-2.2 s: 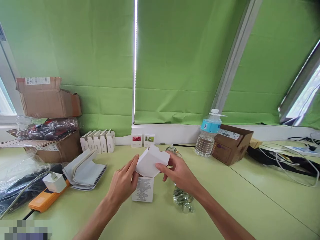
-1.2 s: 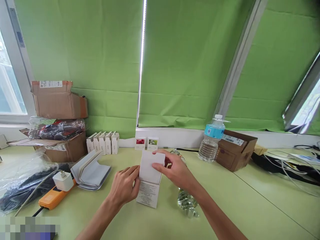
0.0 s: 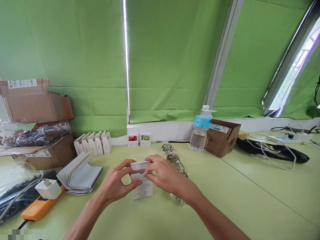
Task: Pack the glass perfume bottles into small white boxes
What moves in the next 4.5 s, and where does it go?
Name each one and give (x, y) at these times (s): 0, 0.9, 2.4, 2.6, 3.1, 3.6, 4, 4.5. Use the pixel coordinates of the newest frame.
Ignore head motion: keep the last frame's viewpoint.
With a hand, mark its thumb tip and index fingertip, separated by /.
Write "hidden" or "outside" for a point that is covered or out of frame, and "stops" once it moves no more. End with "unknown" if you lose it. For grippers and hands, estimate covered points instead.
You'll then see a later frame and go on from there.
small white box with green picture: (142, 185) (139, 178) stops
round glass perfume bottle: (177, 198) (177, 198) (178, 191) (173, 194) (163, 205) stops
small silver spray pump: (188, 202) (188, 202) (193, 197) (180, 188) (166, 196) stops
left hand: (138, 181)/(137, 178) (136, 173)/(136, 170) (175, 194)/(176, 186) (169, 199)/(171, 193) (164, 209)/(167, 201) stops
right hand: (147, 174)/(145, 179) (171, 159)/(167, 159) (197, 195)/(194, 201) (186, 190)/(181, 191) (171, 198)/(162, 195) (169, 199)/(163, 199) stops

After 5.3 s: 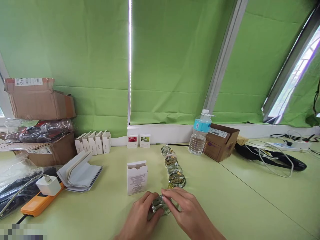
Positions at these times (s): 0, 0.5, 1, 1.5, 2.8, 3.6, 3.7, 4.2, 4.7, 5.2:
silver perfume cap: (181, 203) (181, 203) (180, 203) (184, 191) (161, 197) (162, 195) (162, 195) (165, 197) stops
left hand: (161, 210)/(162, 201) (160, 210)/(162, 201) (160, 210)/(161, 201) (160, 210)/(161, 201) (161, 211)/(163, 203) (161, 211)/(164, 201) (161, 211)/(164, 201) (161, 212)/(164, 201) (162, 211)/(164, 201) (145, 192)/(146, 179)
right hand: (166, 198)/(160, 197) (168, 197)/(164, 188) (182, 210)/(175, 206) (180, 192)/(177, 191) (163, 203)/(156, 190) (164, 201)/(158, 190) (164, 201)/(158, 190) (164, 202)/(161, 193) (163, 202)/(161, 197) (165, 206)/(159, 189)

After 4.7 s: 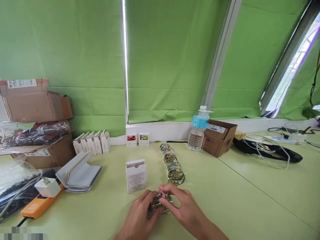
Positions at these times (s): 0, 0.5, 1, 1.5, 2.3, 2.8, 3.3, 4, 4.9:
small white box with green picture: (136, 176) (136, 176) (138, 176) (140, 178) (140, 178) (141, 185) stops
round glass perfume bottle: (159, 204) (161, 204) (163, 204) (163, 205) (149, 192) (140, 164) (141, 166) (143, 169) (139, 171)
silver perfume cap: (163, 195) (164, 195) (164, 195) (164, 195) (162, 182) (152, 153) (151, 156) (149, 160) (142, 164)
left hand: (161, 208)/(163, 198) (144, 191)/(144, 178) (138, 173)/(130, 160) (136, 179)/(136, 169) (140, 183)/(145, 175) (141, 182)/(146, 174) (141, 184)/(147, 176) (138, 181)/(138, 177) (139, 182)/(136, 173)
right hand: (162, 199)/(160, 194) (164, 203)/(158, 187) (165, 207)/(158, 188) (164, 209)/(165, 208) (152, 199)/(150, 182) (142, 169)/(139, 159) (142, 169)/(141, 158) (145, 174)/(143, 165) (140, 171)/(143, 173)

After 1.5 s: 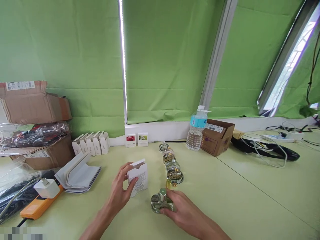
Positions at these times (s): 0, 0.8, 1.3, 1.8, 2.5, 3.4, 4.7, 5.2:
small white box with green picture: (138, 177) (139, 178) (140, 184) (140, 184) (139, 183) stops
round glass perfume bottle: (162, 204) (147, 191) (138, 163) (139, 165) (141, 168) (137, 171) hidden hidden
silver perfume cap: (162, 194) (160, 181) (150, 152) (148, 156) (147, 160) (140, 164) hidden hidden
left hand: (135, 178)/(134, 168) (138, 182)/(143, 174) (139, 182)/(144, 174) (140, 184)/(145, 175) (137, 180)/(137, 176) (138, 181)/(135, 173) stops
right hand: (162, 208)/(163, 207) (149, 198)/(148, 181) (139, 168)/(138, 159) (140, 168)/(139, 157) (144, 173)/(141, 165) (139, 170)/(141, 172) (140, 172)/(138, 175) (138, 178)/(134, 179)

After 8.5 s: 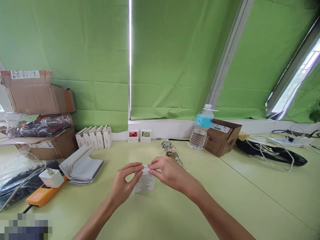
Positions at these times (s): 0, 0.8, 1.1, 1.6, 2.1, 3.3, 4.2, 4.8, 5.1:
small white box with green picture: (145, 179) (140, 181) (140, 181) (143, 178) (136, 171) (132, 145) (133, 138) (134, 137) (133, 136)
left hand: (142, 172)/(146, 168) (140, 170)/(142, 164) (144, 176)/(142, 161) (140, 181)/(142, 170) (136, 176)/(137, 168) (126, 166)/(126, 167) (127, 167)/(128, 170) (126, 166)/(127, 170) (124, 164)/(126, 170)
right hand: (150, 169)/(149, 174) (141, 175)/(142, 170) (135, 192)/(136, 165) (152, 175)/(140, 162) (143, 175)/(140, 156) (135, 147)/(131, 136) (134, 141)/(131, 132) (133, 141)/(132, 130) (126, 141)/(126, 133)

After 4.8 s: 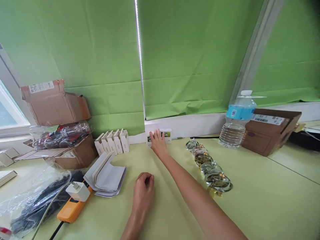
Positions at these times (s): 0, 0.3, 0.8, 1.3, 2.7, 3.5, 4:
left hand: (154, 176)/(155, 181) (151, 174)/(153, 180) (150, 171)/(152, 181) (155, 176)/(155, 184) (145, 149)/(143, 150) (131, 143)/(127, 137) (131, 143)/(127, 140)
right hand: (153, 144)/(151, 132) (146, 145)/(145, 136) (144, 166)/(146, 175) (162, 186)/(158, 189) (159, 196)/(159, 201) stops

